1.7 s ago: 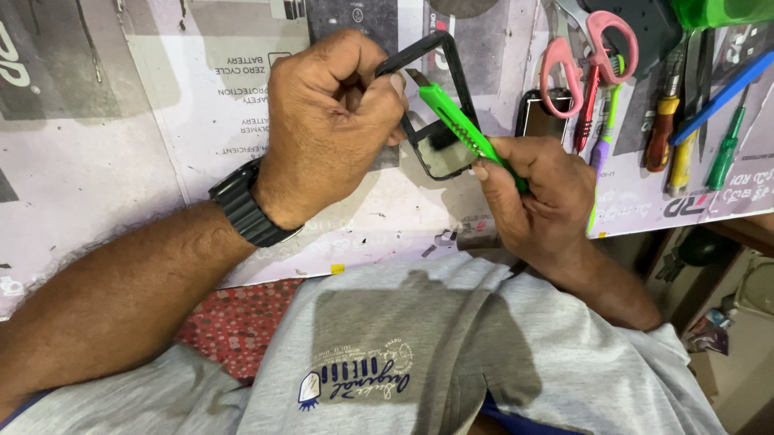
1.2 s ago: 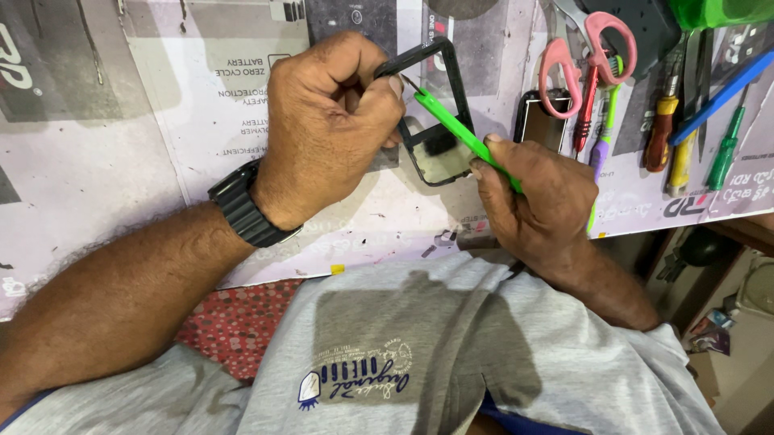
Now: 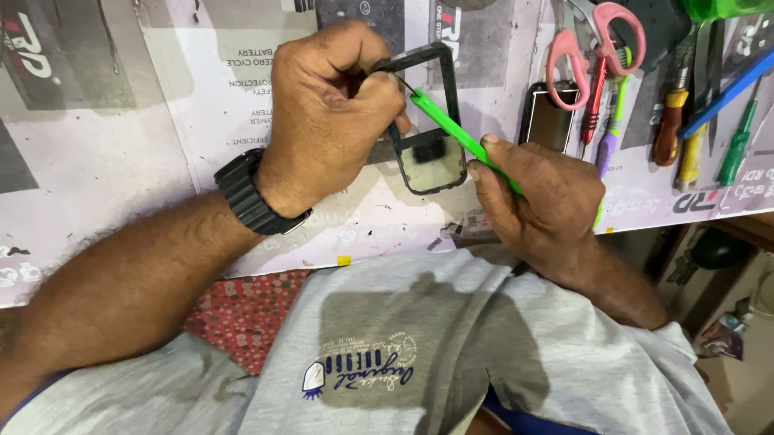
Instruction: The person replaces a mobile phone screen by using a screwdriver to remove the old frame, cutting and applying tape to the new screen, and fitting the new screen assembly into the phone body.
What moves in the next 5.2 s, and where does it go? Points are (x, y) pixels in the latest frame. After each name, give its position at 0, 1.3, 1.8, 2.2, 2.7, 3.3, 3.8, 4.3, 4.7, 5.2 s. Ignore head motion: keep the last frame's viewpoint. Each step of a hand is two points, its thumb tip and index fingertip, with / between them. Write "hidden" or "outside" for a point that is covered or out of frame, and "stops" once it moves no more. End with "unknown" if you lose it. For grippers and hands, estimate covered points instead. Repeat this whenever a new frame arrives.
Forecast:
black phone front frame with keypad: (424, 120) (442, 112) (436, 109) (439, 109) (441, 97) (449, 92) (454, 76) (450, 65) (445, 67) (443, 71)
green utility knife: (460, 133) (515, 106) (486, 113) stops
pink-handled scissors: (588, 39) (588, 39) (588, 39) (588, 39) (588, 39) (586, 32) (638, 20) (519, 148) (512, 124) (505, 117)
left hand: (388, 73)/(386, 96) (396, 61)/(397, 87) (386, 56)/(390, 83) (403, 55)/(403, 81) (410, 58)/(409, 81) (406, 50)/(411, 74) (402, 38)/(412, 64) (390, 27)/(409, 54) (393, 32)/(417, 51) (390, 38)/(420, 48)
right hand: (476, 168)/(492, 142) (536, 132)/(553, 124) (556, 89)/(574, 77) (463, 111)/(485, 70) (441, 99)/(451, 56) (592, 63)/(608, 37) (625, 46)/(651, 30) (534, 193)/(566, 152) (526, 173)/(557, 131) (523, 166)/(552, 135)

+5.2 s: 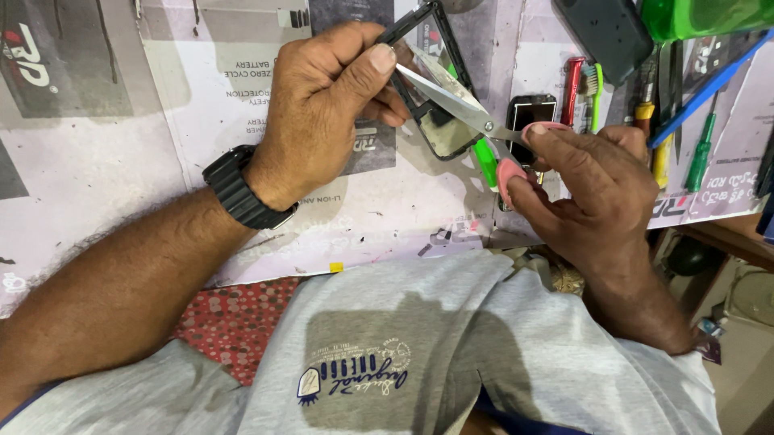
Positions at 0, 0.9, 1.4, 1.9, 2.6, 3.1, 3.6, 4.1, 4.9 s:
black phone front frame with keypad: (432, 82) (424, 97) (426, 93) (427, 93) (422, 98) (422, 103) stops
pink-handled scissors: (490, 127) (485, 132) (483, 129) (481, 131) (469, 133) (467, 137) stops
left hand: (382, 51)/(410, 62) (381, 55)/(401, 74) (382, 56)/(403, 72) (382, 56)/(405, 73) (386, 63)/(397, 83) (389, 65)/(395, 88) (385, 70)/(393, 92) stops
right hand: (508, 172)/(533, 141) (498, 174)/(529, 141) (502, 174)/(529, 145) (498, 174)/(523, 144) (488, 173)/(507, 144) (484, 175)/(504, 150) (480, 175)/(502, 149) (487, 171)/(502, 146) (483, 178)/(500, 153)

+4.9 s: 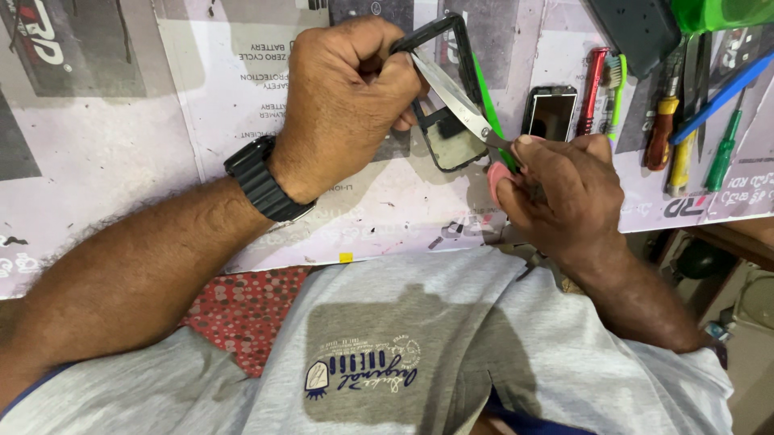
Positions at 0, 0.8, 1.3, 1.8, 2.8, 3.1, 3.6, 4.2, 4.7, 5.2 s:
pink-handled scissors: (486, 133) (475, 140) (483, 142) stops
right hand: (502, 174)/(523, 149) (497, 189)/(504, 166) (494, 180)/(519, 160) (504, 179)/(524, 159) (494, 184)/(516, 170) (495, 185)/(518, 169) (499, 186)/(524, 158) (496, 186)/(522, 159) stops

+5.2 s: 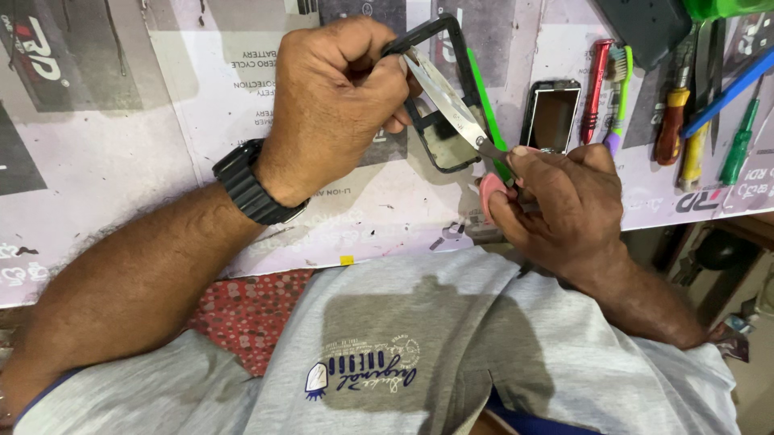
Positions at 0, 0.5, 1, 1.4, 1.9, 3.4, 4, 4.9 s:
pink-handled scissors: (480, 141) (478, 141) (477, 139) (477, 138) (480, 135) (472, 154) (559, 152) (573, 79)
right hand: (494, 189)/(518, 159) (492, 184)/(515, 158) (490, 181)/(509, 157) (488, 179)/(512, 154) (498, 179)/(517, 155) (493, 218)/(500, 189) (558, 203)/(576, 180) (570, 121)/(608, 94)

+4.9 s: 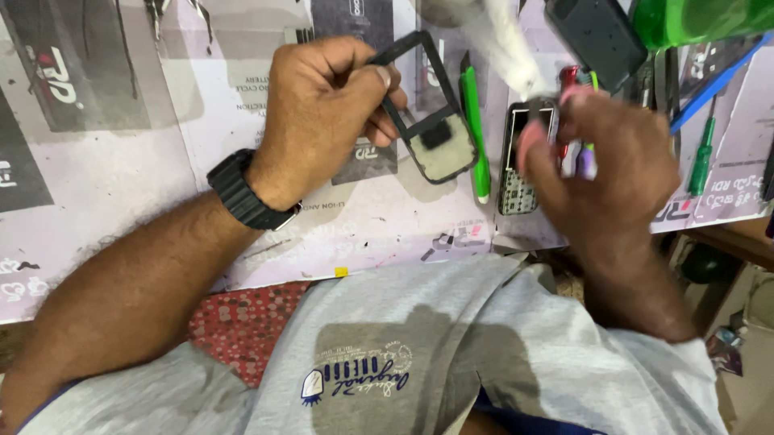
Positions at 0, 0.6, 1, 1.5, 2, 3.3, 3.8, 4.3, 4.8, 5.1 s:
black phone front frame with keypad: (424, 108) (423, 101) (426, 98) (426, 104) (424, 106) (420, 91) (436, 92) (462, 108) (443, 123) (438, 126)
pink-handled scissors: (532, 92) (525, 43) (530, 35) (538, 21) stops
left hand: (383, 70)/(393, 91) (374, 61)/(395, 83) (378, 56)/(401, 73) (387, 58)/(412, 64) (387, 60)/(414, 61) (395, 75)/(402, 60) (413, 97)/(410, 16) (409, 88)/(414, 78) (401, 98)/(413, 72) (400, 96)/(414, 57)
right hand: (537, 131)/(565, 104) (550, 57)/(558, 40) (505, 52)/(516, 57) (406, 52)/(418, 56) (408, 50)/(402, 56) (401, 104)/(436, 26) (443, 146)/(464, 69) (515, 130)/(442, 105) (490, 147)/(429, 120) (482, 149)/(419, 123)

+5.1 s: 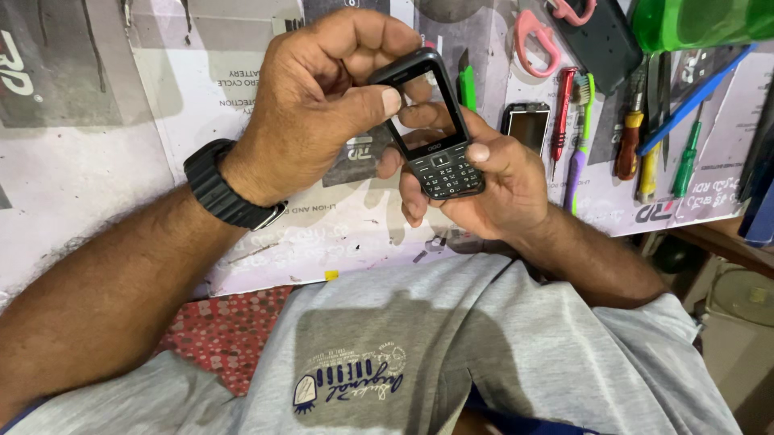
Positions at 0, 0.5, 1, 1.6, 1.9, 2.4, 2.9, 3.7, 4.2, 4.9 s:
black phone front frame with keypad: (431, 124) (422, 127) (410, 132) (392, 145) (392, 144) (393, 143) (393, 148) (395, 148) (404, 146) (412, 129)
left hand: (392, 93)/(407, 52) (388, 95)/(408, 37) (385, 98)/(399, 33) (398, 104)/(406, 46) (392, 104)/(400, 45) (393, 105)/(386, 53) (387, 112)/(392, 54) (386, 115)/(393, 64) (384, 109)/(388, 62) (410, 104)/(393, 45)
right hand: (475, 148)/(410, 121) (467, 147)/(405, 123) (454, 154)/(386, 120) (421, 119)/(421, 118) (420, 123)/(417, 123) (420, 120)/(419, 120) (417, 123)/(417, 125) (420, 124)/(417, 125) (430, 119)/(425, 120) (434, 106)/(438, 111)

